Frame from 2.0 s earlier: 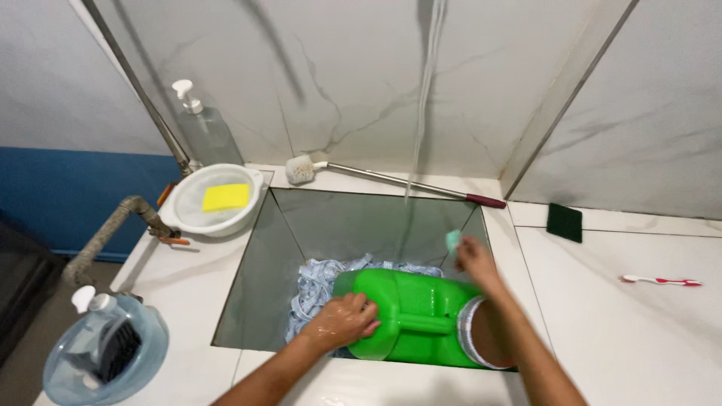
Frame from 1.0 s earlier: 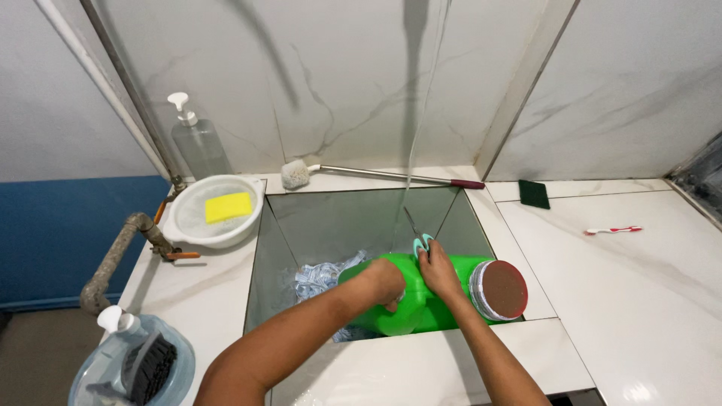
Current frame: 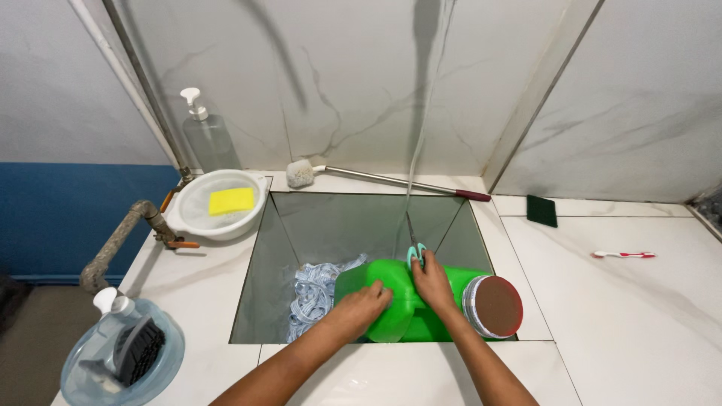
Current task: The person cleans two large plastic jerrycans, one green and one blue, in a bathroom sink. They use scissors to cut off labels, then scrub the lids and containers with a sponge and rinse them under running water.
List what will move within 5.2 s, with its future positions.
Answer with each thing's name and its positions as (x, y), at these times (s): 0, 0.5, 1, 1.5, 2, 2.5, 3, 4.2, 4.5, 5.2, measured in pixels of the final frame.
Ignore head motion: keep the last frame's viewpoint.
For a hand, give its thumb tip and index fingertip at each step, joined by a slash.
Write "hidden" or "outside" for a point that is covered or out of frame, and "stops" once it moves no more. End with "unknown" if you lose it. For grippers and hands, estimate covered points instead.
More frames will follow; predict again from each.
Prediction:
green plastic jerrycan: (415, 302) (411, 299) (416, 304) (416, 304) (416, 304) (416, 304) (416, 304) (416, 304) (416, 304) (317, 308)
scissors with mint handles: (415, 246) (413, 250) (376, 300) (376, 262) (323, 253) (331, 245) (338, 233) (430, 206) (502, 266) (374, 267)
small red cap: (382, 297) (377, 295) (347, 265) (348, 271) (319, 260) (316, 253) hidden (394, 215) (381, 218) (290, 258)
large red lid: (494, 306) (494, 306) (494, 306) (494, 306) (494, 306) (494, 306) (494, 306) (494, 306) (494, 306) (349, 299)
left hand: (383, 308)/(387, 293) (387, 305)/(377, 283) (347, 269)/(345, 258) (350, 271)/(349, 261) (329, 266)/(328, 257) (319, 263)/(312, 254) (331, 245)/(335, 235) (397, 197)/(398, 201) (377, 195)/(381, 213) (219, 274)/(193, 268)
right hand: (414, 259)/(422, 255) (410, 260)/(415, 262) (381, 290)/(374, 320) (376, 255)/(369, 271) (333, 263)/(335, 248) (329, 255)/(335, 243) (341, 243)/(347, 233) (426, 205)/(430, 225) (495, 270)/(498, 277) (360, 276)/(365, 266)

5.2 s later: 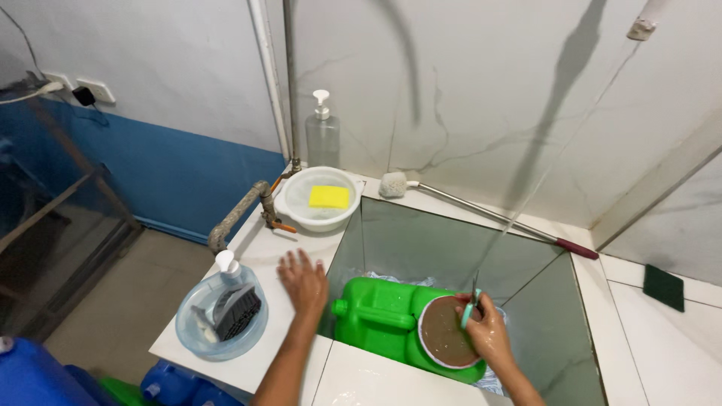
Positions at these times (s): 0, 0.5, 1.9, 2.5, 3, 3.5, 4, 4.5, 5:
scissors with mint handles: (472, 302) (459, 304) (464, 247) (527, 301) (597, 283) (566, 262) (556, 274) (622, 302) (624, 305)
small red cap: (383, 265) (301, 279) stops
large red lid: (450, 332) (431, 325) (429, 339) (521, 286) (560, 289) (553, 288) (476, 207) (510, 252) (456, 240)
left hand: (319, 264)/(300, 252) (422, 299)/(425, 289) (433, 315)/(415, 298) (504, 253)/(495, 251) (546, 263)/(532, 252) (539, 273)/(532, 256) (454, 222)/(446, 206) (507, 229)/(504, 236) (436, 220)/(449, 220)
right hand: (455, 307)/(461, 298) (452, 300)/(455, 294) (454, 254)/(448, 263) (528, 297)/(510, 319) (570, 284)/(569, 287) (552, 268)/(560, 258) (553, 284)/(558, 277) (614, 310)/(616, 310) (472, 209)/(466, 208)

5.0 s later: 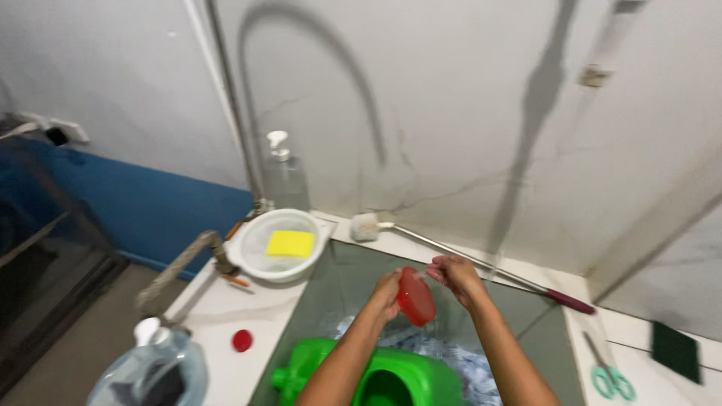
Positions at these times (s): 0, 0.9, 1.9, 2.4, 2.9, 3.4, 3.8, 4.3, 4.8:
green plastic jerrycan: (378, 377) (378, 377) (378, 377) (378, 377) (378, 377) (394, 368) (450, 362) (417, 356) (398, 345)
large red lid: (415, 297) (385, 311) (390, 294) (373, 286) (258, 338) (239, 339) stops
yellow sponge: (290, 244) (360, 265) (409, 278) (382, 313) (296, 247) (445, 250) (459, 312) (449, 269) (427, 303)
left hand: (399, 271)/(414, 271) (361, 273)/(383, 272) (370, 263)/(399, 274) (362, 260)/(381, 266) (286, 336)/(270, 306) (357, 379)/(351, 362) (460, 347)/(438, 333) (410, 335)/(388, 324) (401, 317)/(385, 326)
right hand: (436, 260)/(429, 259) (368, 273)/(372, 258) (412, 270)/(413, 270) (382, 302)/(382, 300) (303, 253)/(304, 245) (442, 245)/(443, 227) (471, 306)/(474, 301) (456, 269)/(455, 274) (430, 303)/(426, 299)

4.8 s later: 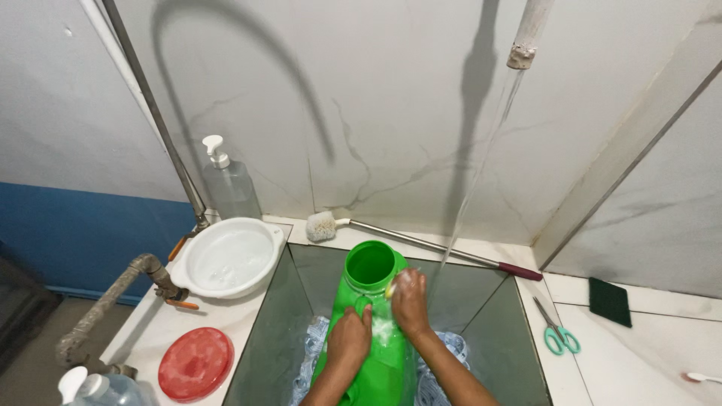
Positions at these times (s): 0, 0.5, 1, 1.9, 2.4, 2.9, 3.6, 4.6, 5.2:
green plastic jerrycan: (370, 333) (349, 327) (337, 326) (339, 320) (357, 340) (370, 325) (391, 327) (366, 317) (409, 340)
yellow sponge: (393, 289) (357, 363) (348, 381) (380, 355) (407, 300) (418, 294) (402, 264) (396, 321) (448, 308)
left hand: (368, 307)/(354, 318) (310, 306)/(299, 314) (284, 312)/(273, 320) (284, 315)/(278, 330) (330, 329)/(321, 334) (359, 305)/(348, 282) (383, 326)/(374, 307) (349, 286)/(336, 280) (396, 281)/(388, 266)
right hand: (396, 288)/(392, 284) (353, 362)/(349, 351) (351, 344)/(347, 333) (366, 327)/(373, 310) (422, 303)/(416, 296) (402, 303)/(407, 294) (414, 264)/(402, 267) (392, 328)/(402, 308) (456, 329)/(442, 299)

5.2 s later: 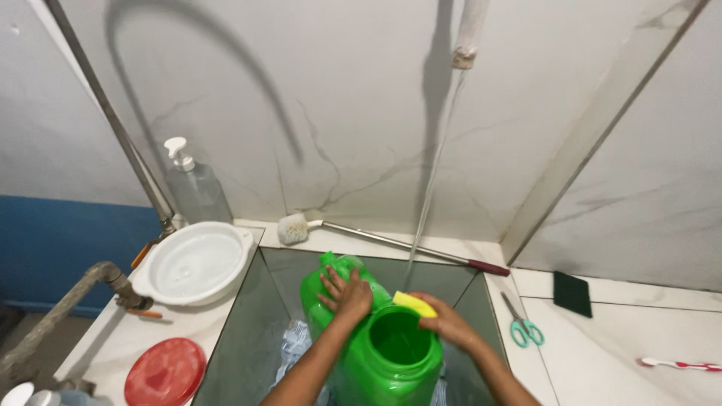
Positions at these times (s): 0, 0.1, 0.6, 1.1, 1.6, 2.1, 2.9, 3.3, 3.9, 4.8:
green plastic jerrycan: (372, 338) (382, 340) (374, 323) (381, 329) (378, 332) (359, 343) (371, 342) (363, 342) (323, 341) (333, 352)
yellow sponge: (414, 304) (431, 285) (413, 269) (393, 271) (393, 270) (394, 265) (395, 256) (390, 252) (382, 299) (400, 327)
left hand: (364, 281)/(355, 266) (382, 293)/(366, 280) (385, 308)/(376, 305) (382, 325)/(373, 312) (373, 322)/(374, 314) (344, 304)/(343, 300) (362, 315)/(352, 306) (350, 314)/(339, 306) (267, 328)/(267, 352) (268, 359)/(259, 354)
right hand: (421, 324)/(409, 296) (436, 300)/(428, 282) (416, 284)/(419, 272) (384, 235)/(390, 245) (394, 237)/(384, 250) (375, 366)/(391, 342) (402, 250)/(383, 247) (393, 247)/(392, 245) (383, 300)/(381, 298) (388, 321)/(391, 323)

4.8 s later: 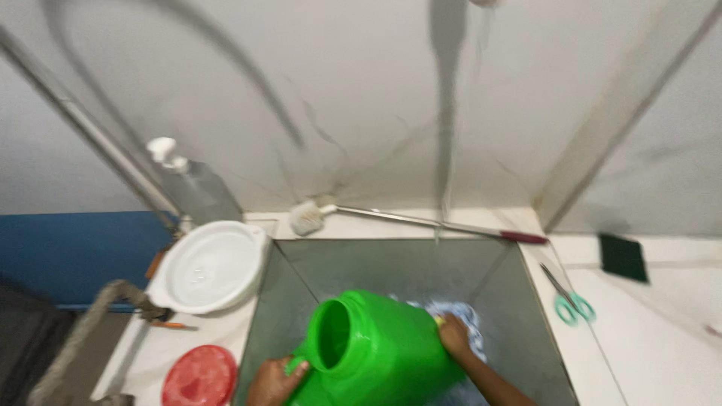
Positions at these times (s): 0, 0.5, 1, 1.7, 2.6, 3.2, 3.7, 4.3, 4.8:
green plastic jerrycan: (372, 352) (383, 341) (417, 335) (423, 347) (437, 334) (440, 354) (479, 326) (407, 374) (321, 366)
scissors with mint handles: (567, 299) (567, 299) (567, 299) (567, 299) (567, 299) (567, 299) (588, 326) (435, 254) (439, 271)
yellow sponge: (440, 321) (243, 266) (234, 278) stops
left hand: (306, 364)/(297, 356) (348, 332)/(329, 339) (418, 292)/(405, 296) (426, 287)/(421, 267) (450, 290)/(441, 269) (431, 322)/(431, 301) (467, 297)/(470, 272) (382, 355)/(377, 345) (245, 357)/(236, 340)
right hand: (426, 315)/(430, 317) (267, 246)/(266, 238) (459, 251)/(452, 260) (439, 236)/(431, 245) (437, 235)/(432, 243) (495, 243)/(491, 244) (590, 352)/(602, 341) (441, 264)/(450, 271) (445, 287)/(453, 270)

